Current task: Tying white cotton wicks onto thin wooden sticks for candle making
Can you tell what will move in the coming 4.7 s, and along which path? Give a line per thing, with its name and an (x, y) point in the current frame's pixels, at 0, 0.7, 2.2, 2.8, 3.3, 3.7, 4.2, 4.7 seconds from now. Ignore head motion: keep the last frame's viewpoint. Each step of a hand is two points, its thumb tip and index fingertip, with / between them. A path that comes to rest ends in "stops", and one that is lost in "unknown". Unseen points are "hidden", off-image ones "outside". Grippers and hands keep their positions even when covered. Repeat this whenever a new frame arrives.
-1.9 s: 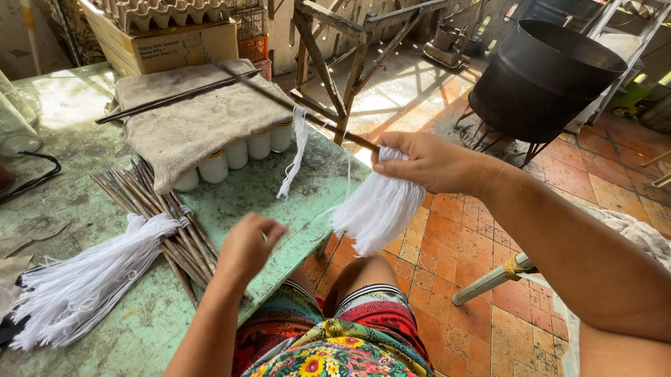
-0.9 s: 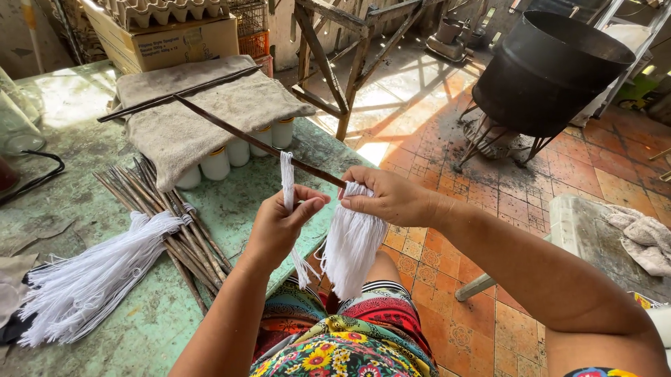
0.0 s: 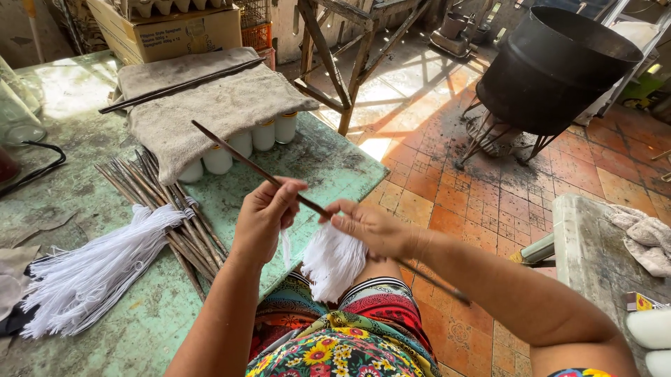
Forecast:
dark wooden stick: (325, 214) (332, 252) (340, 255) (340, 258) (340, 257) (341, 258) (334, 241) (305, 213)
large bundle of white wicks: (335, 258) (333, 302) (337, 303) (338, 304) (337, 305) (338, 306) (333, 286) (322, 247)
small bunch of white wicks: (285, 225) (296, 234) (305, 239) (305, 238) (306, 239) (307, 239) (278, 218) (256, 206)
left hand: (293, 184)/(304, 184) (294, 233)/(296, 234) (302, 234)/(304, 240) (309, 242)/(306, 243) (305, 242)/(306, 245) (306, 243)/(308, 247) (276, 212)/(279, 221) (247, 201)/(253, 209)
right hand: (331, 222)/(324, 222) (311, 234)/(308, 230) (315, 228)/(314, 234) (316, 228)/(315, 236) (317, 232)/(315, 237) (317, 232)/(315, 238) (290, 217)/(291, 222) (274, 207)/(269, 206)

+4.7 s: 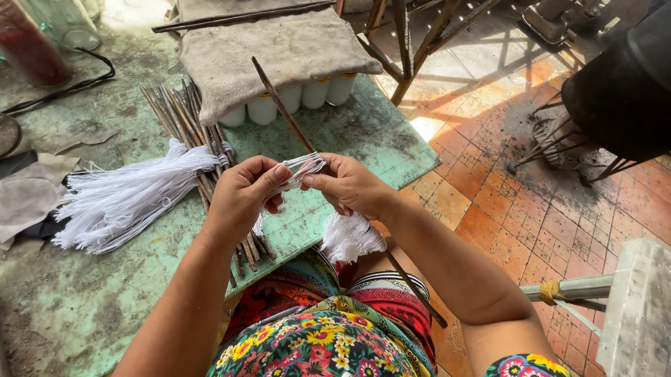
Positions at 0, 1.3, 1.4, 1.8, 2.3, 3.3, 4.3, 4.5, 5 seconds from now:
dark wooden stick: (341, 194) (363, 173) (364, 171) (371, 174) (374, 173) (377, 171) (349, 153) (351, 159) (360, 144)
large bundle of white wicks: (350, 236) (371, 227) (371, 226) (369, 229) (372, 227) (378, 228) (382, 201) (375, 200) (368, 208)
small bunch of white wicks: (290, 174) (316, 149) (323, 154) (329, 153) (330, 154) (334, 153) (307, 162) (311, 157) (328, 157)
left hand: (282, 167)/(287, 176) (318, 144)/(317, 154) (323, 153)/(319, 161) (333, 156)/(327, 161) (335, 156)/(330, 164) (328, 141)/(331, 156) (317, 111)/(325, 129) (326, 114)/(332, 132) (367, 184)/(358, 164)
right hand: (310, 179)/(305, 177) (336, 163)/(335, 161) (338, 160)/(336, 160) (344, 157)/(341, 155) (347, 161)/(347, 161) (359, 144)/(352, 155) (383, 170)/(392, 138) (373, 192)/(377, 146) (377, 157)/(365, 159)

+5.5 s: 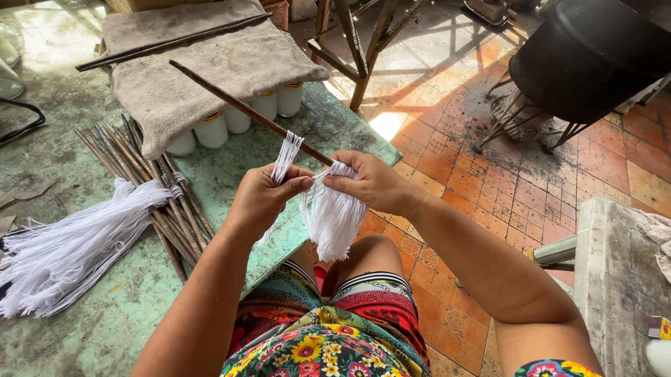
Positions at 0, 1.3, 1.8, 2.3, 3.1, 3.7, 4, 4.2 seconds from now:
dark wooden stick: (315, 155) (320, 141) (318, 145) (309, 150) (313, 146) stops
small bunch of white wicks: (280, 173) (290, 152) (295, 163) (285, 161) (283, 163) (284, 152) (288, 157) (293, 160)
left hand: (314, 177)/(310, 175) (301, 160)/(306, 165) (321, 167)/(314, 169) (314, 177)/(308, 176) (309, 175)/(306, 173) (298, 156)/(293, 161) (319, 192)/(312, 180) (327, 190)/(320, 177)

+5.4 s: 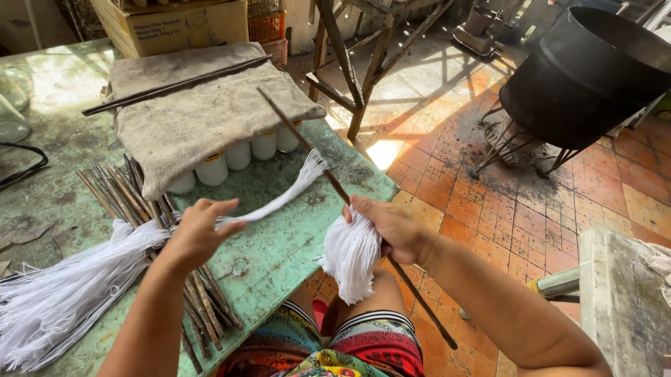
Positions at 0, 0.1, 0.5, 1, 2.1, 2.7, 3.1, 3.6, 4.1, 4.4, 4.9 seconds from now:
dark wooden stick: (356, 213) (341, 226) (307, 229) (330, 221) (334, 242) (336, 259) (332, 256) (332, 260) (350, 260) (343, 269) (310, 243)
large bundle of white wicks: (351, 254) (342, 258) (315, 286) (333, 252) (327, 298) (331, 324) (329, 310) (335, 303) (336, 308) (338, 299) (321, 293)
small bunch of white wicks: (283, 197) (288, 206) (289, 221) (307, 220) (298, 224) (304, 244) (311, 239) (297, 183) outside (22, 293) hidden
thin wooden stick: (178, 86) (178, 86) (178, 86) (174, 93) (118, 82) (180, 104) (239, 232) (214, 251) outside (96, 326) (195, 232)
left hand: (249, 220)/(244, 202) (257, 191)/(263, 177) (291, 167)/(298, 198) (173, 96)/(174, 94) (145, 106)/(140, 102) (216, 125)/(212, 123) (307, 222)/(299, 216) (231, 237)/(243, 209) outside (112, 282)/(104, 263) (251, 168)/(270, 185)
right hand: (351, 194)/(350, 224) (329, 208)/(329, 236) (301, 232)/(302, 236) (329, 217)/(323, 195) (335, 222)/(299, 202) (332, 233)/(291, 214) (336, 216)/(301, 213) (330, 222)/(308, 200) (343, 215)/(326, 198) (330, 214)/(313, 203) (326, 214)/(311, 200)

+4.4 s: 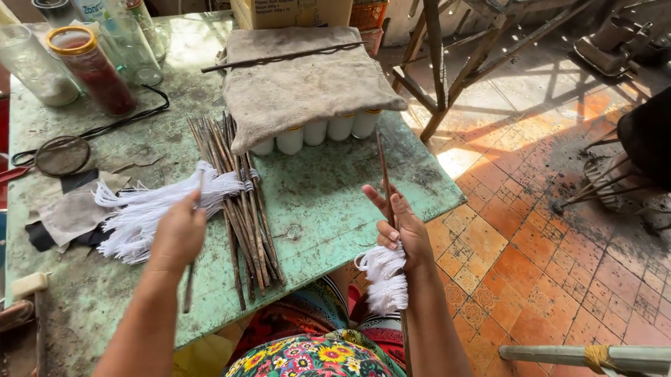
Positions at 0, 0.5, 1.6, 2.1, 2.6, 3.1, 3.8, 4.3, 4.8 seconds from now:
dark wooden stick: (396, 251) (372, 217) (423, 190) (428, 187) (430, 186) (429, 186) (424, 189) (414, 195) (410, 194)
large bundle of white wicks: (385, 278) (371, 265) (406, 238) (402, 236) (407, 232) (406, 233) (405, 239) stops
thin wooden stick: (196, 230) (309, 156) stops
small bunch of white wicks: hidden hidden (388, 200) (384, 208) (390, 206) (390, 208) (380, 170) (370, 166) (360, 167)
left hand: (205, 207)/(202, 190) (337, 136)/(349, 155) (395, 195)/(395, 192) (395, 195)/(393, 196) (403, 204)/(400, 203) (397, 193)/(396, 201) (381, 167)/(380, 172) (380, 160)/(384, 164) (380, 163)/(379, 169)
right hand: (397, 197)/(382, 183) (396, 192)/(383, 178) (407, 202)/(408, 200) (411, 198)/(407, 199) (412, 201)/(412, 199) (413, 201)/(411, 200) (415, 206)/(415, 198) (406, 204)/(409, 207) (403, 209)/(405, 208)

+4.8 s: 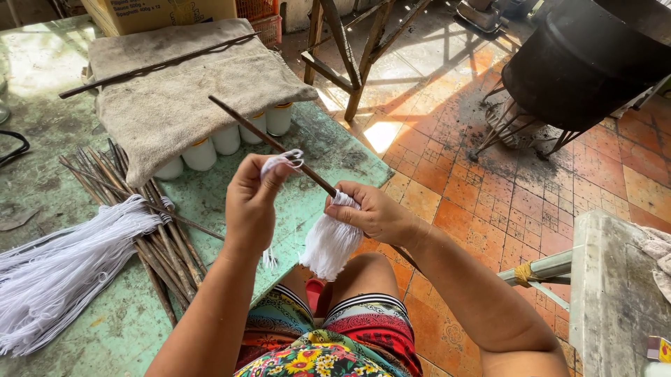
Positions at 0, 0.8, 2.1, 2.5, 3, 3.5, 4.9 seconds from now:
dark wooden stick: (330, 191) (339, 179) (341, 181) (342, 181) (335, 180) (328, 182) (337, 175)
small bunch of white wicks: (270, 176) (304, 190) (301, 178) (293, 177) (305, 192) (295, 191) (299, 191)
left hand: (291, 168)/(292, 173) (326, 208)/(325, 198) (307, 169)/(314, 173) (304, 179)/(305, 167) (325, 202)/(320, 200) (327, 210)/(323, 205) (320, 204)/(317, 203)
right hand: (327, 207)/(329, 205) (332, 200)/(333, 195) (337, 208)/(337, 204) (337, 207)/(338, 205) (327, 203)/(330, 203) (332, 211)/(334, 191) (327, 202)/(330, 199)

